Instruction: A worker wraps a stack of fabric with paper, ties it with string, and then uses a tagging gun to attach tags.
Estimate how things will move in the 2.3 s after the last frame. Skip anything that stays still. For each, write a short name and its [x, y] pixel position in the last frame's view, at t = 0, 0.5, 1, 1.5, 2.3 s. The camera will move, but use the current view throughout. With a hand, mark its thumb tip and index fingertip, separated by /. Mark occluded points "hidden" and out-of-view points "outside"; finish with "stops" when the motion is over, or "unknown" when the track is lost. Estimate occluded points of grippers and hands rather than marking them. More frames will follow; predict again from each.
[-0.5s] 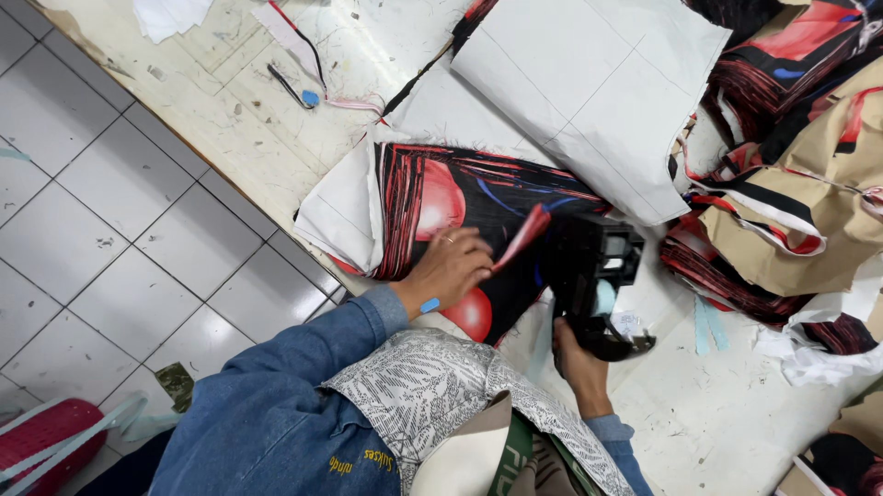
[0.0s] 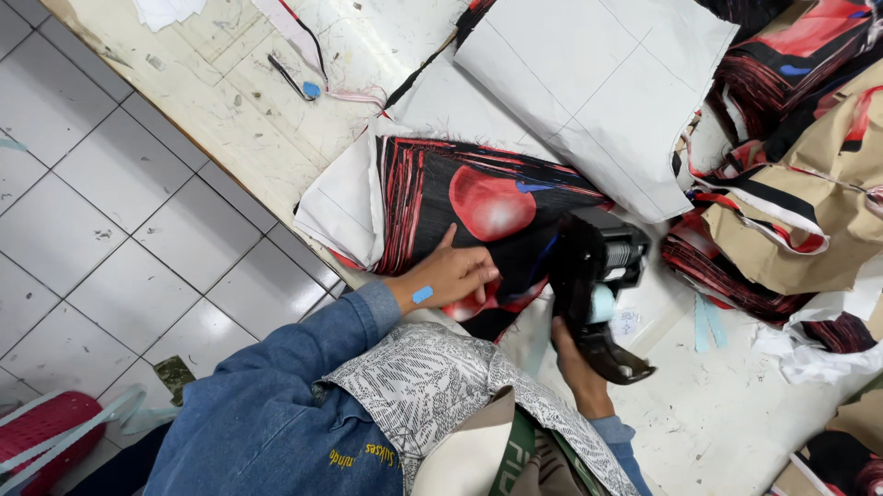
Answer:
black tagging gun: [596, 292] [545, 284] [549, 282] [598, 280] [597, 283]
left hand: [492, 273]/[489, 273] [475, 243]/[472, 228] [465, 243]/[465, 226] [484, 264]/[482, 256] [486, 271]/[488, 259]
right hand: [538, 317]/[547, 327] [514, 319]/[524, 329] [526, 327]/[531, 335] [550, 322]/[549, 337] [545, 322]/[546, 341]

